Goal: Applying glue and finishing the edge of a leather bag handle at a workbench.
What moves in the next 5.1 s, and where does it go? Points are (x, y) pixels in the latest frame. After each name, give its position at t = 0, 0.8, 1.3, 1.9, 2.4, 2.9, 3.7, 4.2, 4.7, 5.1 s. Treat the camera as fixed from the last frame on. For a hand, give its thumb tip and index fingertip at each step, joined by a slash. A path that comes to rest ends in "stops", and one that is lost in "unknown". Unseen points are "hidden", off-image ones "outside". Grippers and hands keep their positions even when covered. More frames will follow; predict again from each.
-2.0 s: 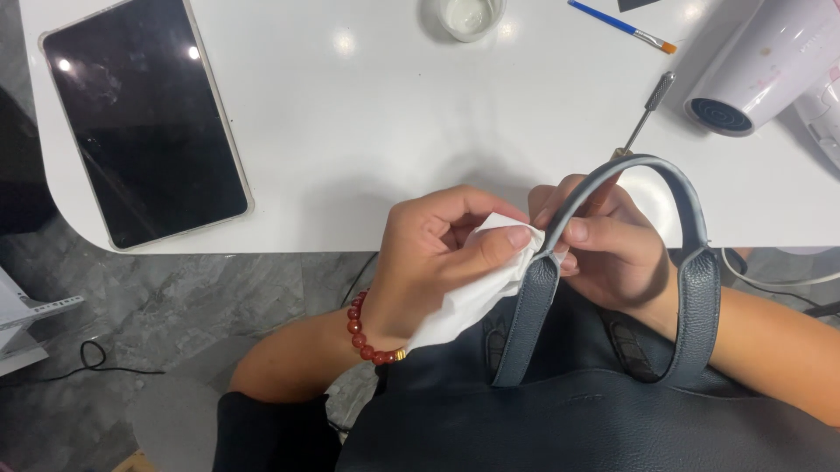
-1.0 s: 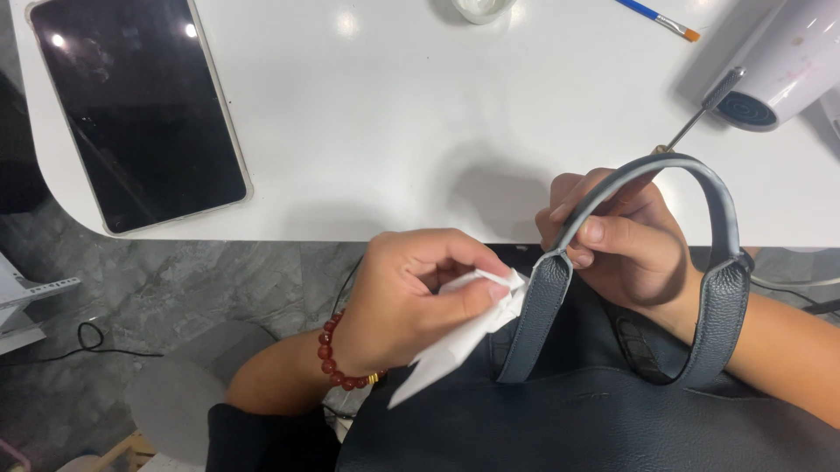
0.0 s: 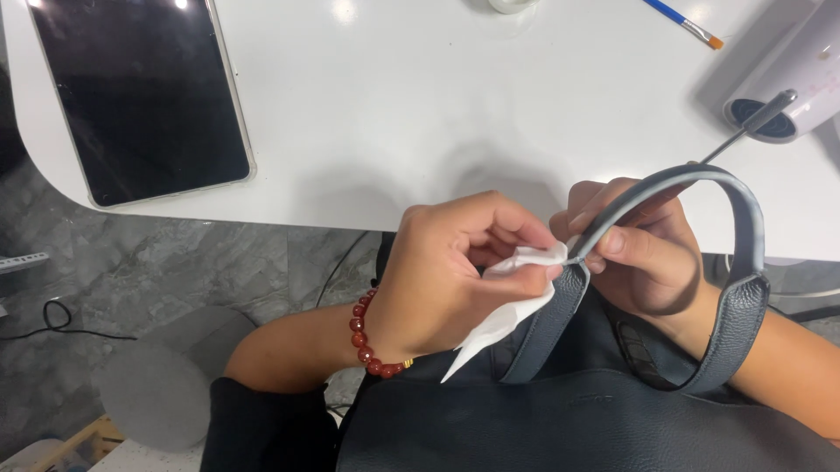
white tissue: (509, 307) (500, 296) (513, 297) (490, 275) (492, 276) (535, 297) (536, 320) (517, 275) (524, 269) (537, 295)
wood-handled metal edge applicator: (694, 167) (689, 172) (690, 174) (689, 175) (690, 179) (683, 185) (687, 196) (703, 188) (702, 188) (696, 195)
left hand: (552, 272)/(548, 239) (516, 287)/(537, 248) (554, 278)/(546, 241) (526, 252)/(522, 222) (523, 261)/(524, 226) (535, 280)/(545, 239) (528, 289)/(529, 268) (491, 242)/(505, 228) (520, 277)/(527, 235) (554, 289)/(536, 272)
right hand: (607, 239)/(589, 239) (600, 241)/(577, 239) (597, 244)/(579, 243) (597, 246)/(582, 253) (597, 250)/(578, 247) (590, 250)/(570, 240) (590, 265)/(570, 252) (620, 266)/(595, 257) (616, 262)/(591, 253) (596, 265)/(577, 251)

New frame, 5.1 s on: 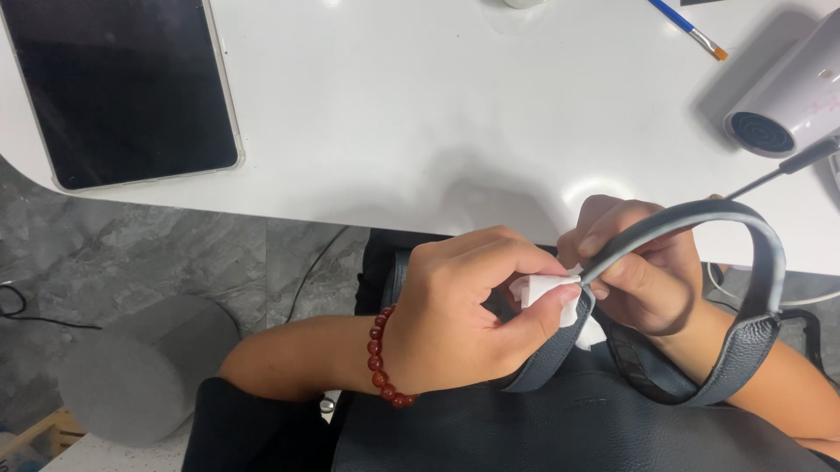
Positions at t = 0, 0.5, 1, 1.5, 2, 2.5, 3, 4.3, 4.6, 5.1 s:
white tissue: (554, 296) (551, 320) (524, 317) (535, 290) (514, 321) (536, 331) (545, 326) (514, 329) (529, 306) (569, 320)
wood-handled metal edge applicator: (717, 201) (727, 211) (725, 193) (719, 202) (749, 217) (727, 215) (742, 211) (757, 210) (751, 209) (746, 217)
left hand: (572, 291)/(555, 273) (558, 306)/(546, 298) (534, 303)/(529, 299) (557, 299)/(547, 278) (524, 301)/(519, 289) (550, 341)/(555, 305) (565, 322)/(568, 307) (538, 341)/(523, 305) (531, 310)/(532, 288) (564, 345)/(568, 335)
right hand: (609, 267)/(590, 251) (610, 272)/(593, 259) (627, 265)/(601, 256) (613, 269)/(595, 260) (659, 281)/(636, 275) (653, 281)/(637, 280) (657, 278)/(641, 275) (666, 277)/(648, 275) (668, 272)/(646, 274) (657, 277)/(640, 278)

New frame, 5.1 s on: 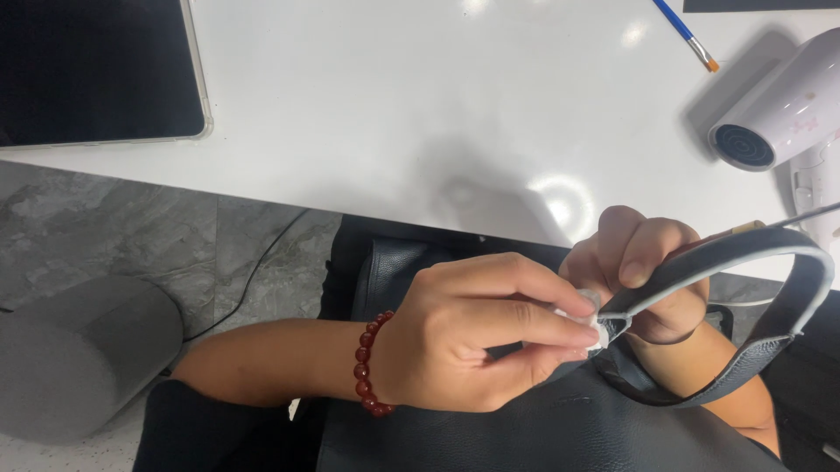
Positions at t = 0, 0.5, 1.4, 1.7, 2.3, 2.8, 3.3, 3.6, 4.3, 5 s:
white tissue: (585, 325) (561, 354) (604, 357) (558, 376) (531, 364) (550, 346) (548, 318) (546, 309) (546, 336) (566, 303)
wood-handled metal edge applicator: (748, 228) (761, 259) (751, 257) (732, 252) (734, 237) (735, 233) (748, 235) (752, 235) stops
dark leather bag with loop handle: (567, 389) (553, 388) (537, 391) (536, 390) (550, 394) (561, 396) (567, 392) stops
left hand: (576, 350)/(588, 342) (548, 367)/(551, 375) (596, 380)/(577, 363) (572, 384)/(534, 378) (560, 369)/(538, 360) (579, 364)/(565, 339) (583, 343)/(569, 316) (577, 328)/(567, 308) (569, 352)/(561, 327) (558, 308)/(566, 281)
right hand: (655, 282)/(638, 282) (697, 301)/(671, 325) (684, 330)/(671, 329) (694, 311)/(654, 319) (710, 273)/(650, 300) (681, 286)/(646, 296) (696, 278)/(654, 293) (694, 289)/(659, 300) (686, 281)/(652, 289) (682, 280)/(647, 288)

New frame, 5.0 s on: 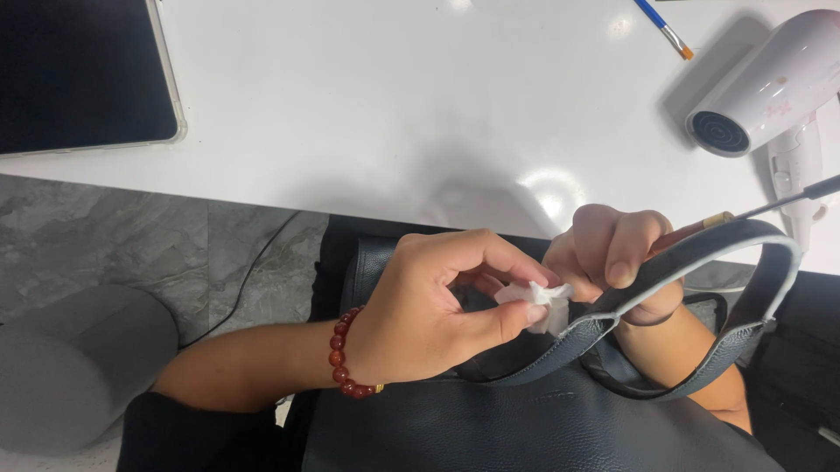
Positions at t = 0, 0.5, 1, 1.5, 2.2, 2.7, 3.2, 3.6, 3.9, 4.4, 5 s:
white tissue: (541, 300) (552, 309) (536, 307) (497, 303) (532, 313) (532, 286) (529, 314) (536, 295) (486, 319) (505, 322) (504, 301)
wood-handled metal edge applicator: (717, 222) (708, 216) (707, 247) (744, 221) (720, 217) (727, 229) (722, 231) (712, 238) (720, 230) (714, 235) (730, 232)
left hand: (533, 305)/(541, 278) (535, 329)/(540, 312) (529, 306)/(503, 335) (499, 305)/(451, 289) (551, 331)/(545, 287) (545, 294)/(531, 259) (552, 333)/(534, 296) (556, 300)/(537, 274) (524, 320)/(534, 308) (543, 323)/(535, 323) (526, 305)/(500, 314)
right hand: (653, 274)/(620, 283) (627, 272)/(609, 271) (610, 289)/(587, 277) (641, 270)/(630, 270) (633, 269)/(619, 272) (659, 263)/(620, 277) (665, 267)/(616, 282) (644, 283)/(623, 275) (658, 276)/(653, 263) (635, 279)/(610, 284) (663, 271)/(621, 284)

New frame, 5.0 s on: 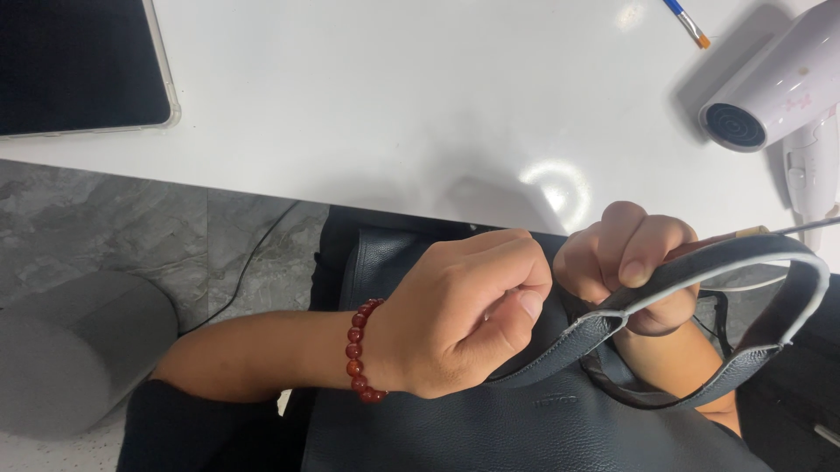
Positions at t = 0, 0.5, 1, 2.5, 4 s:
white tissue: (514, 298) (513, 281) (539, 297) (549, 304) (567, 317)
wood-handled metal edge applicator: (751, 233) (761, 220) (763, 224) (752, 224) (744, 218)
left hand: (539, 303)/(510, 311) (506, 287)/(524, 280) (546, 288)/(565, 269) (558, 352)/(542, 345) (547, 311)/(560, 306)
right hand: (679, 271)/(634, 283) (660, 270)/(642, 268) (685, 283)/(662, 280) (691, 291)/(665, 291) (683, 279)/(662, 286)

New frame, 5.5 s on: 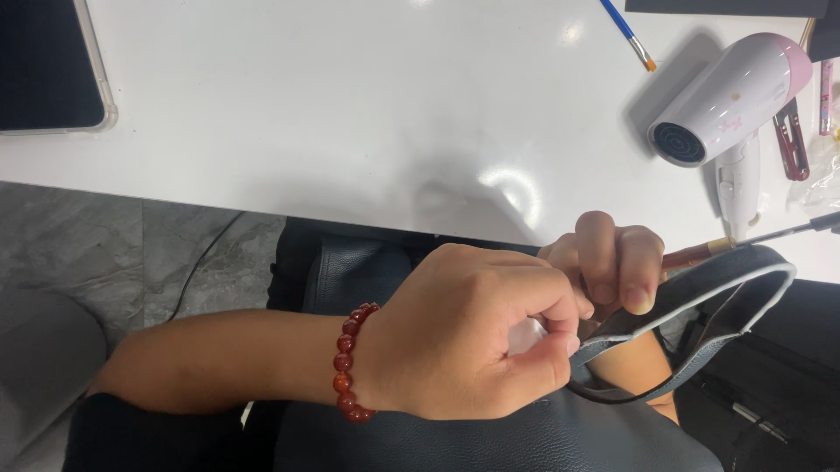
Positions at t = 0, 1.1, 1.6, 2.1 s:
white tissue: (526, 336) (506, 323) (487, 315) (483, 312)
wood-handled metal edge applicator: (721, 245) (674, 182) (675, 191) (723, 223)
left hand: (564, 345)/(542, 349) (542, 399)/(543, 367) (514, 374)/(504, 342) (506, 362)/(512, 331)
right hand: (654, 293)/(636, 312) (620, 263)/(591, 228) (620, 222)/(591, 201) (618, 268)/(621, 231)

